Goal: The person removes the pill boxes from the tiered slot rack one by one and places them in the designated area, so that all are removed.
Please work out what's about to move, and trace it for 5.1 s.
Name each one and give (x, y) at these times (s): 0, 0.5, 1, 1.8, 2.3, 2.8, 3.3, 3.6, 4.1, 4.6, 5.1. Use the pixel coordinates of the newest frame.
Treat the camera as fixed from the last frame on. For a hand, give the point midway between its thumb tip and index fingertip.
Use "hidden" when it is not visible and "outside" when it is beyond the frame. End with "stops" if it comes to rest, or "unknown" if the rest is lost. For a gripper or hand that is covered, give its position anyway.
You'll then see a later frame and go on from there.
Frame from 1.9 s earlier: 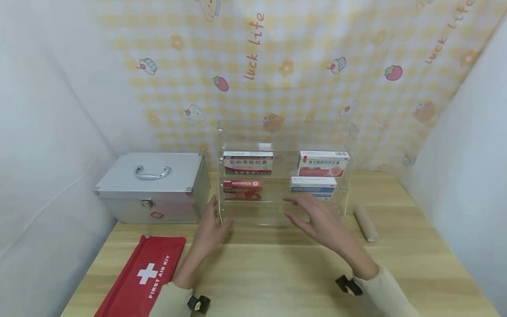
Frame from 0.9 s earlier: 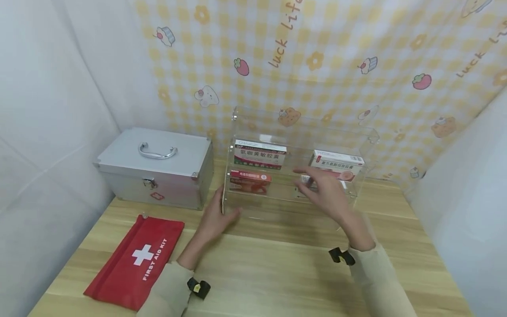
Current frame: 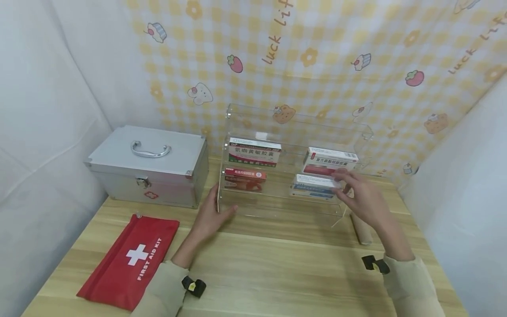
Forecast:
blue and white pill box: (314, 187) (314, 187) (315, 187) (334, 169) (332, 182) (325, 225) (314, 242) (313, 241) (312, 240) stops
right hand: (332, 186) (332, 187) (335, 188) (359, 173) (359, 187) (349, 219) (332, 231) (327, 231) (326, 230) (325, 231) (335, 228)

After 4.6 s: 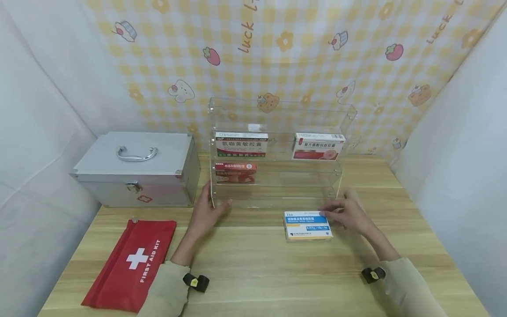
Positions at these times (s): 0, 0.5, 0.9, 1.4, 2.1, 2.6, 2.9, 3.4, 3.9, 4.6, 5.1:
small red pill box: (236, 173) (236, 173) (236, 173) (236, 173) (235, 173) (235, 173) (235, 173) (235, 172) (235, 172) (241, 152) (241, 157)
right hand: (320, 215) (328, 211) (305, 188) (261, 167) (249, 167) (248, 167) (248, 170) (248, 170) (249, 168) (258, 147) (260, 151)

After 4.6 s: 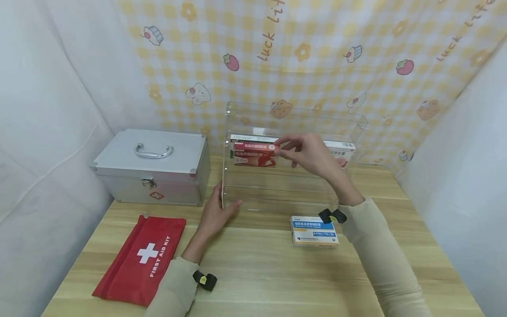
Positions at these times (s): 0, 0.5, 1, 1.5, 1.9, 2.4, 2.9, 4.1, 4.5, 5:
small red pill box: (255, 154) (255, 159) (256, 194) (258, 227) stops
white and red pill box: (336, 152) (336, 152) (336, 152) (336, 152) (336, 152) (336, 152) (336, 152) (336, 152) (327, 151) (324, 151)
right hand: (273, 150) (275, 153) (277, 182) (276, 217) (274, 221) (270, 216) (271, 217) (350, 153) (343, 150) (340, 149)

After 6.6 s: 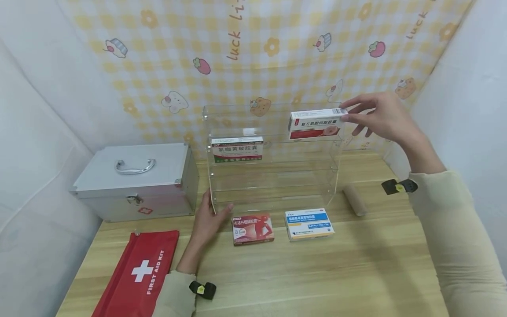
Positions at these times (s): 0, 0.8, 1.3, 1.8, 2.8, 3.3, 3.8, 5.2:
white and red pill box: (317, 124) (327, 199) (324, 263) stops
white, green and magenta pill box: (237, 149) (237, 149) (237, 149) (237, 149) (237, 149) (238, 149) (237, 150) (251, 168)
right hand: (342, 113) (352, 184) (341, 246) (335, 246) (291, 142) (258, 139) (254, 143) (274, 154)

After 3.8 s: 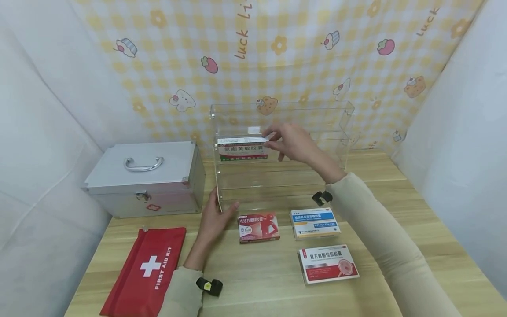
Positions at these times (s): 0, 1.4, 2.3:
white, green and magenta pill box: (243, 149) (257, 166) (263, 261)
right hand: (260, 142) (281, 152) (280, 245)

